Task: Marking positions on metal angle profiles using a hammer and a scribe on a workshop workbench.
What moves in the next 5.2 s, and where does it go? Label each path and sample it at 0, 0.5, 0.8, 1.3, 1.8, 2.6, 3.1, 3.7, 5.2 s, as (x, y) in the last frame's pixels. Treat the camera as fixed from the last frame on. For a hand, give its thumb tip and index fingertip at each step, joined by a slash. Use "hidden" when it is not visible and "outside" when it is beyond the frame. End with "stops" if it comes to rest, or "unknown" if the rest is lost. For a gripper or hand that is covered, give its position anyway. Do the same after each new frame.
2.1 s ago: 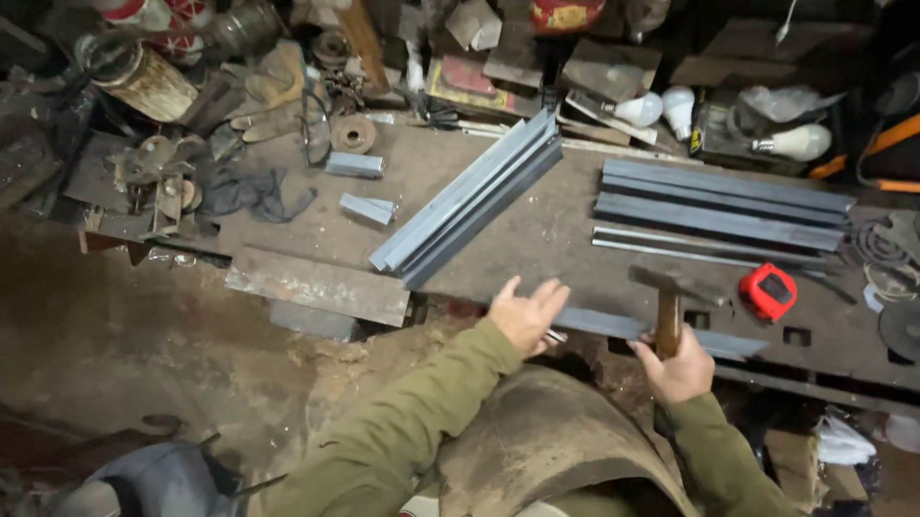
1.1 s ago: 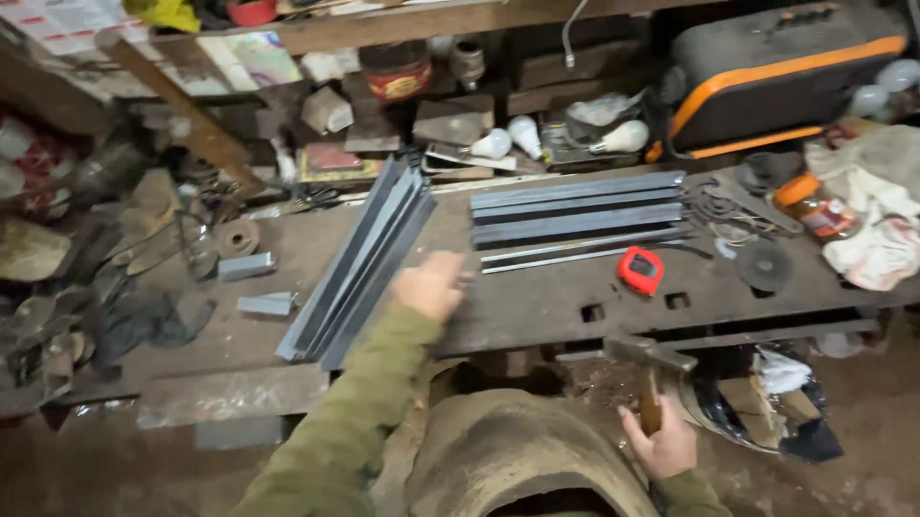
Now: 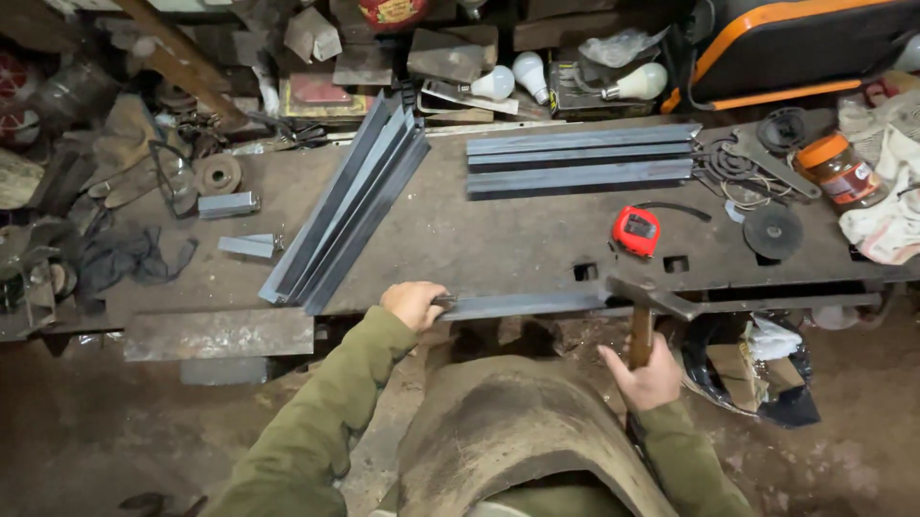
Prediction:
wooden-handled hammer: (643, 325) (555, 286) (565, 280) (574, 276) (650, 261) (677, 292) (652, 290) (610, 302) (611, 282)
metal scribe punch: (444, 300) (443, 300) (441, 316) (466, 320) (467, 313) (468, 311) (467, 310) (466, 305) (494, 295)
grey metal angle profile: (506, 304) (497, 302) stops
left hand: (443, 309)/(444, 301) (447, 327)/(438, 301) (440, 329)/(435, 313) (451, 319)/(461, 303) (453, 317)/(462, 303) (458, 322)/(464, 302) (457, 322)/(464, 300) (467, 319)/(464, 296) (502, 293)/(502, 292)
right hand: (603, 352)/(631, 342) (543, 314)/(560, 296) (543, 313)/(569, 290) (551, 303)/(577, 286) (630, 272)/(640, 258) (658, 294)/(670, 284) (640, 320)/(646, 298) (574, 325)/(602, 322) (568, 310)/(605, 303)

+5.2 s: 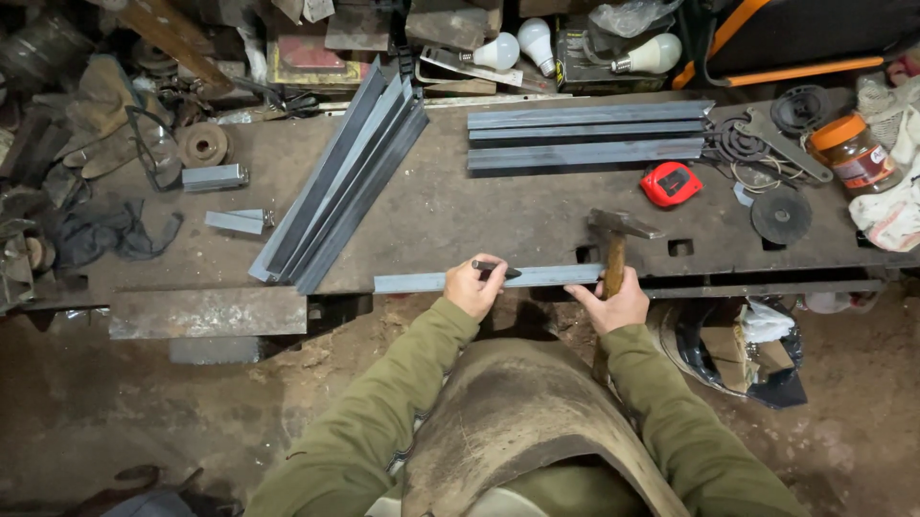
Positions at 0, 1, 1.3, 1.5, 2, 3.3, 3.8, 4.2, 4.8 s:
wooden-handled hammer: (615, 258) (592, 316) (591, 322) (618, 307) (594, 263) (600, 262) (534, 321) (529, 326) (549, 264)
metal scribe punch: (494, 269) (534, 285) (527, 284) (522, 283) (420, 270) (466, 285) (439, 281) (417, 277) (384, 272)
grey metal angle profile: (490, 279) (490, 286) (494, 284) (495, 288) (504, 281) stops
left hand: (503, 267)/(503, 266) (536, 290)/(531, 281) (539, 291)/(536, 277) (535, 281)/(532, 276) (431, 265)/(437, 260) (478, 282)/(473, 278) (486, 296)/(482, 281) (484, 300)/(480, 287) (401, 267)/(406, 269)
right hand: (570, 286)/(607, 279) (597, 349)/(606, 321) (593, 350)/(605, 333) (584, 334)/(618, 324) (565, 292)/(600, 279) (571, 293)/(605, 282) (546, 354)/(554, 330) (542, 354)/(555, 337) (529, 298)/(557, 279)

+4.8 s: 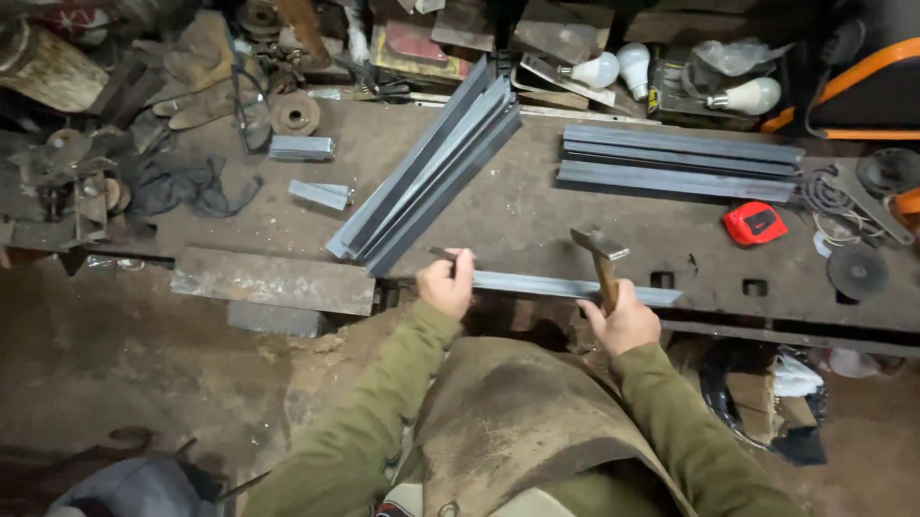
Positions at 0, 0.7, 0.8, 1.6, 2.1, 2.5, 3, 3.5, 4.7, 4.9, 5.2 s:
wooden-handled hammer: (605, 274) (606, 276) (606, 276) (604, 271) (523, 292) (551, 278) (595, 286) (592, 299) (684, 371) (715, 395) (737, 387)
metal scribe punch: (448, 256) (458, 266) (458, 267) (474, 277) (478, 280) (482, 283) (480, 283) (511, 307) (645, 197) (657, 191) (617, 224)
grey metal angle profile: (561, 287) (569, 288) (569, 288) (571, 286) (572, 287) (572, 290) (576, 293) (603, 292) (451, 169) stops
grey metal angle profile: (676, 181) (676, 181) (676, 181) (676, 181) (676, 181) (676, 181) (676, 181) (676, 181) (723, 183) (725, 180) (754, 179)
left hand: (468, 253)/(469, 256) (476, 267)/(474, 267) (477, 268)/(474, 270) (487, 274)/(479, 273) (485, 282)/(480, 269) (486, 281)/(482, 274) (487, 284)/(480, 279) (497, 311)/(508, 265) (635, 197)/(647, 176) (645, 192)/(653, 174) (635, 200)/(643, 182)
right hand: (580, 304)/(610, 290) (587, 304)/(612, 296) (588, 304)/(611, 295) (588, 302)/(613, 290) (541, 321)/(551, 299) (561, 310)/(574, 291) (585, 312)/(604, 293) (590, 311)/(598, 295) (678, 395)/(694, 377) (708, 412)/(727, 398) (721, 403)/(738, 396)

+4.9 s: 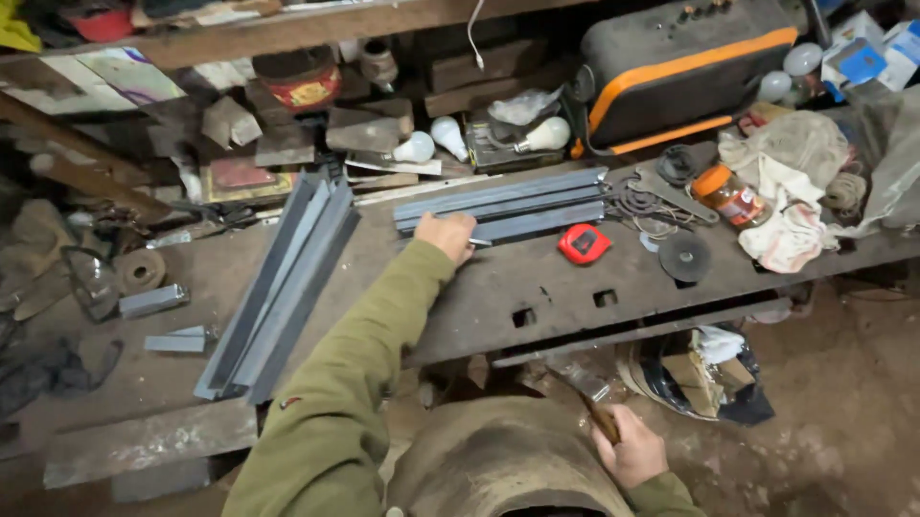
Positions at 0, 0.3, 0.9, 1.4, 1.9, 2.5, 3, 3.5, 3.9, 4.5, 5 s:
wooden-handled hammer: (594, 409) (613, 392) (571, 346) (539, 308) (530, 312) (608, 352) (635, 358) (593, 350) (515, 377) (493, 375) (483, 310)
metal scribe punch: (477, 243) (452, 286) (395, 383) (383, 379) (409, 351) (416, 351) (415, 351) (414, 354) (439, 359) (408, 352) (381, 346)
grey metal angle profile: (503, 227) (486, 239) (419, 363) (417, 359) (414, 358) (409, 361) (406, 362) stops
left hand: (468, 247)/(468, 230) (441, 268)/(437, 253) (382, 382)/(381, 374) (381, 379)/(372, 363) (420, 347)/(423, 340) (425, 348)/(425, 347) (426, 348)/(426, 347) (429, 348)/(423, 346) (445, 351)/(437, 350) (450, 357)/(443, 350) (398, 340)/(401, 340)
right hand: (594, 428)/(604, 409) (605, 413)/(617, 400) (545, 377)/(570, 369) (510, 344)/(542, 332) (506, 349)/(535, 335) (585, 366)/(591, 370) (612, 373)/(614, 383) (583, 383)/(581, 379) (538, 418)/(533, 373) (527, 412)/(523, 377) (476, 357)/(500, 331)

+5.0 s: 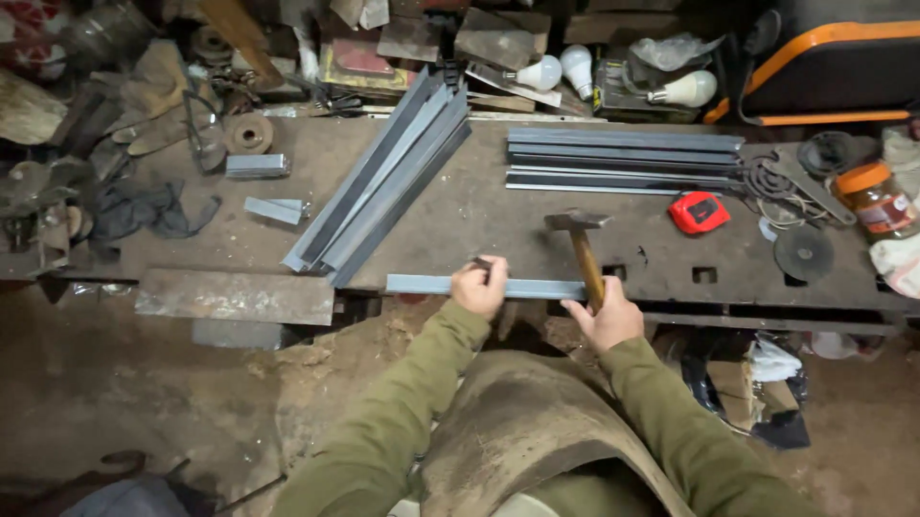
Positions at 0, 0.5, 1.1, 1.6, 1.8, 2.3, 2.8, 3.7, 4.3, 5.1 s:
wooden-handled hammer: (586, 261) (603, 256) (608, 257) (611, 257) (612, 256) (612, 256) (608, 258) (564, 302) (625, 260) (622, 260)
metal scribe punch: (482, 264) (448, 275) (454, 275) (458, 275) (460, 275) (460, 275) (480, 286) (497, 287) (487, 270) (524, 271)
left hand: (501, 264)/(501, 265) (463, 275)/(464, 275) (465, 274)/(467, 273) (468, 274)/(470, 274) (470, 274)/(472, 274) (470, 273)/(473, 274) (491, 280)/(483, 276) (499, 287)/(492, 280) (507, 267)/(510, 267) (540, 274)/(539, 276)
right hand: (565, 305)/(597, 287) (574, 301)/(611, 285) (578, 302)/(616, 286) (581, 302)/(619, 287) (582, 301)/(620, 286) (583, 302)/(620, 287) (589, 303)/(616, 285) (575, 340)/(581, 316) (592, 301)/(630, 291) (590, 302)/(626, 292)

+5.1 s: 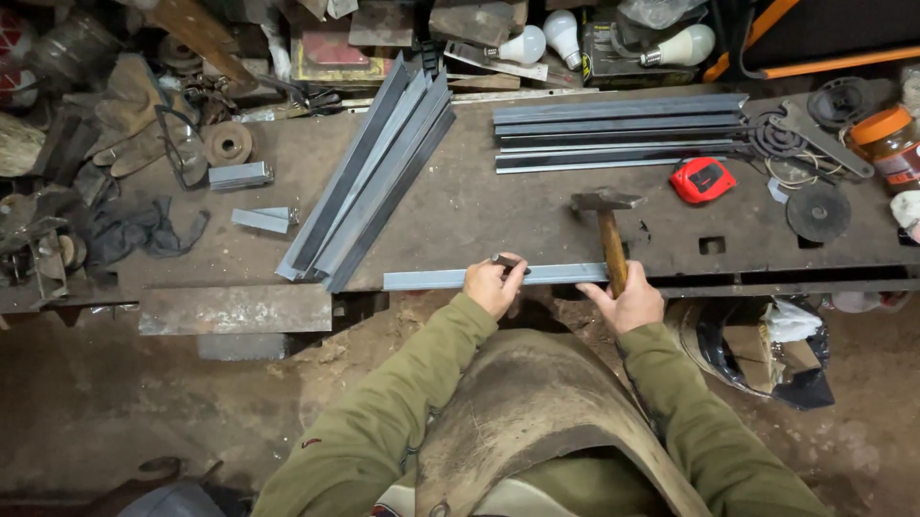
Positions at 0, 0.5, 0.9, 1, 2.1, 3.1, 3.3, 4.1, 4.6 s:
wooden-handled hammer: (611, 241) (630, 280) (614, 301) (709, 361) (611, 241) (632, 239) (630, 238) (632, 237) (591, 254)
metal scribe punch: (507, 263) (535, 276) (542, 274) (544, 278) (432, 257) (412, 282) (411, 281) (412, 281) (440, 284)
grey metal angle profile: (500, 276) (499, 278) (499, 279) (502, 280) (525, 278) stops
left hand: (524, 264)/(524, 266) (538, 276)/(533, 273) (542, 281)/(535, 274) (544, 280)/(539, 274) (443, 250)/(452, 254) (424, 276)/(423, 275) (423, 277)/(423, 274) (424, 277)/(424, 274) (447, 280)/(438, 276)
right hand: (581, 287)/(618, 274) (644, 320)/(653, 296) (637, 351)/(648, 319) (670, 362)/(663, 335) (585, 287)/(615, 269) (596, 287)/(621, 280) (594, 288)/(621, 280) (596, 287)/(623, 279) (598, 290)/(608, 282)

